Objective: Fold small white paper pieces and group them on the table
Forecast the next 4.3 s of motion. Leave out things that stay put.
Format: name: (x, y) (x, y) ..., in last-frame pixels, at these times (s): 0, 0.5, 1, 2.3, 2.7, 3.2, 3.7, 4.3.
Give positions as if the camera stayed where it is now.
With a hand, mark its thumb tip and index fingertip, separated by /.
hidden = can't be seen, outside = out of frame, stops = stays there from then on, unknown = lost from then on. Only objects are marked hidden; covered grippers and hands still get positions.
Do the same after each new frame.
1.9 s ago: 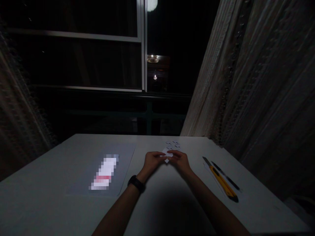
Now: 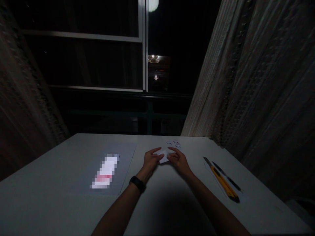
left hand: (165, 155)/(161, 148) (166, 156)/(166, 155) (165, 154)/(165, 154) (167, 156)/(164, 153) (167, 156)/(165, 154) (167, 156)/(165, 156) (161, 149)/(167, 157) (164, 153)/(166, 160)
right hand: (168, 158)/(168, 149) (168, 157)/(169, 157) (166, 160)/(170, 161) (164, 163)/(166, 163) (164, 161)/(166, 163) (167, 159)/(168, 157) (175, 159)/(169, 154) (171, 159)/(169, 151)

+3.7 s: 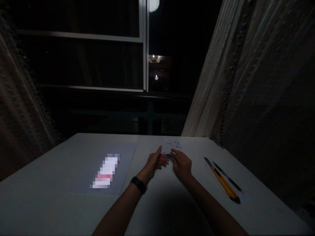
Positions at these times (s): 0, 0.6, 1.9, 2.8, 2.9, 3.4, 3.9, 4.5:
left hand: (160, 149)/(166, 157) (164, 152)/(165, 160) (167, 154)/(167, 160) (168, 157)/(165, 155) (168, 157)/(164, 150) (169, 158)/(170, 155) (167, 155)/(169, 155) (168, 155)/(169, 155)

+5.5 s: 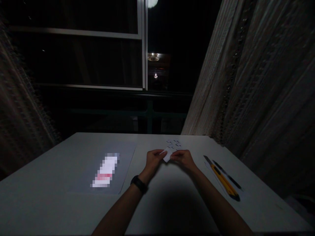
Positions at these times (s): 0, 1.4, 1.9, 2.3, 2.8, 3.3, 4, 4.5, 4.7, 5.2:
small white folded paper: (167, 155) (167, 148) (168, 148) (167, 147) (168, 148) (168, 148) (167, 148) (167, 150) stops
left hand: (167, 153)/(166, 152) (168, 153)/(168, 153) (168, 153)/(168, 152) (167, 151)/(167, 152) (169, 152)/(167, 151) (168, 152)/(159, 145) (168, 152)/(161, 145) (169, 154)/(162, 147) stops
right hand: (170, 158)/(171, 157) (172, 153)/(172, 153) (171, 153)/(172, 153) (170, 155)/(172, 148) (173, 151)/(176, 150) stops

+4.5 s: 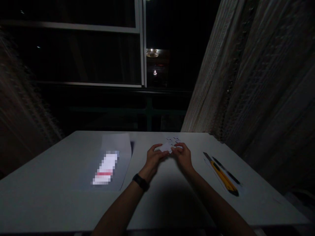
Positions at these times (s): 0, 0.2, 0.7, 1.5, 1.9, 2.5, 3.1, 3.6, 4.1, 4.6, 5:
right hand: (172, 148)/(176, 147) (172, 149)/(176, 147) (172, 150)/(175, 148) (171, 152)/(176, 149) (170, 152)/(174, 150) (170, 153)/(172, 148) (172, 154)/(172, 151) (172, 155)/(172, 153) (169, 156)/(170, 150) (170, 154)/(174, 149) (169, 154)/(173, 149)

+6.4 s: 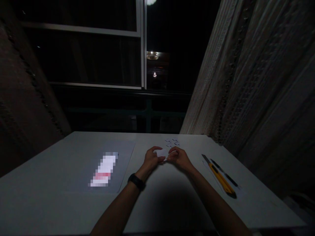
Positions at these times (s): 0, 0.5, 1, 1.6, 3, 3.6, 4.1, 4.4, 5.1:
small white folded paper: (163, 154) (164, 153) (163, 154) (165, 151) (168, 155) (167, 154) (167, 154) (169, 153) (169, 150)
left hand: (167, 158)/(162, 150) (165, 154)/(160, 148) (164, 155)/(160, 149) (165, 153)/(161, 147) (167, 153)/(167, 155) (167, 153)/(167, 151) (168, 153)/(168, 151) (169, 153)/(168, 149) (167, 152)/(167, 148)
right hand: (168, 159)/(170, 154) (169, 159)/(171, 154) (169, 159)/(173, 155) (170, 156)/(177, 153) (168, 163)/(166, 157) (168, 153)/(168, 155) (168, 153)/(168, 155) (169, 154)/(170, 155) (169, 152)/(170, 152)

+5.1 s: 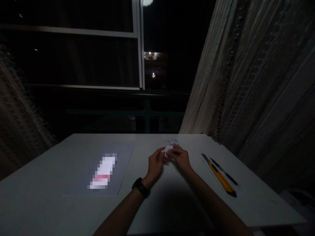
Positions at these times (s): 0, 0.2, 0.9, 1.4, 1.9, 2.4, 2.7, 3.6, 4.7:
small white folded paper: (168, 150) (167, 150) (168, 150) (168, 153) (169, 154) (169, 153) (170, 155) (170, 156) (168, 155)
left hand: (165, 153)/(166, 148) (164, 152)/(166, 149) (166, 153)/(167, 149) (170, 156)/(168, 150) (168, 154)/(168, 150) (169, 155)/(167, 149) (168, 154)/(168, 152) (171, 161)/(172, 167) (170, 162)/(169, 165)

